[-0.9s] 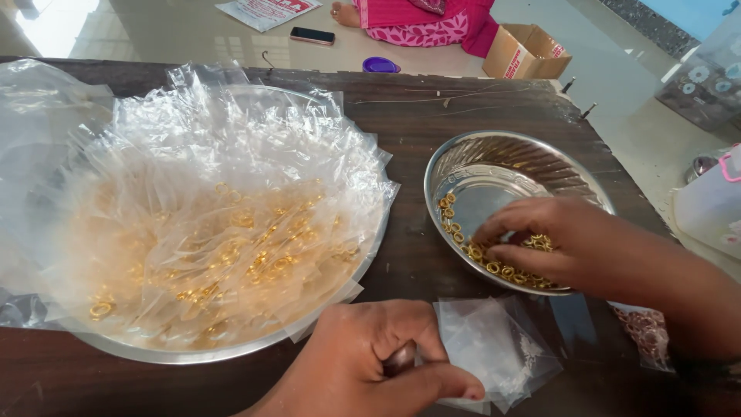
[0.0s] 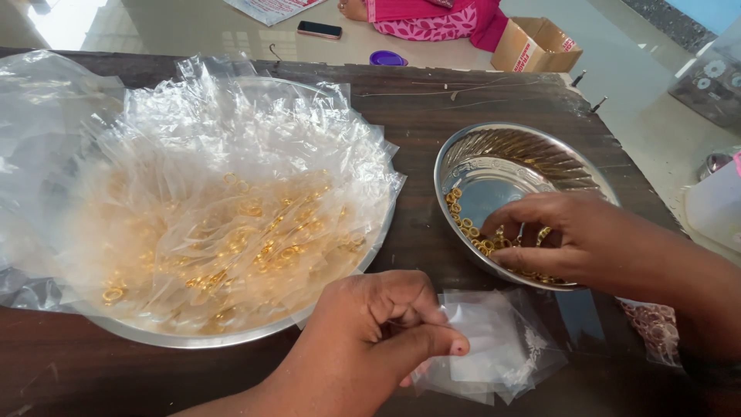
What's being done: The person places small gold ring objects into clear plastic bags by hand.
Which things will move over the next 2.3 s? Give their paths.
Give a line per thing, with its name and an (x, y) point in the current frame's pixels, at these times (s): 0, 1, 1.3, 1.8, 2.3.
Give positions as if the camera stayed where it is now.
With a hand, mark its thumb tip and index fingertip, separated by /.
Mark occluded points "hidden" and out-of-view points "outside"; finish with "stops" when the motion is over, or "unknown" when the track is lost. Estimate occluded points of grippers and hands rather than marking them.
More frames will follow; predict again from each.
small bunch of gold rings: (516, 240) (530, 205) (545, 187) (534, 187) (533, 190)
small clear plastic bag: (454, 353) (474, 361) (464, 364) (464, 365) (461, 358)
left hand: (454, 341)/(438, 352) (441, 351)/(464, 347) (440, 350)/(452, 351) (438, 348)/(451, 348) (435, 345)/(448, 345)
right hand: (496, 258)/(489, 243) (536, 197)/(529, 194) (556, 164)/(542, 163) (544, 168)/(522, 167) (547, 164)/(522, 166)

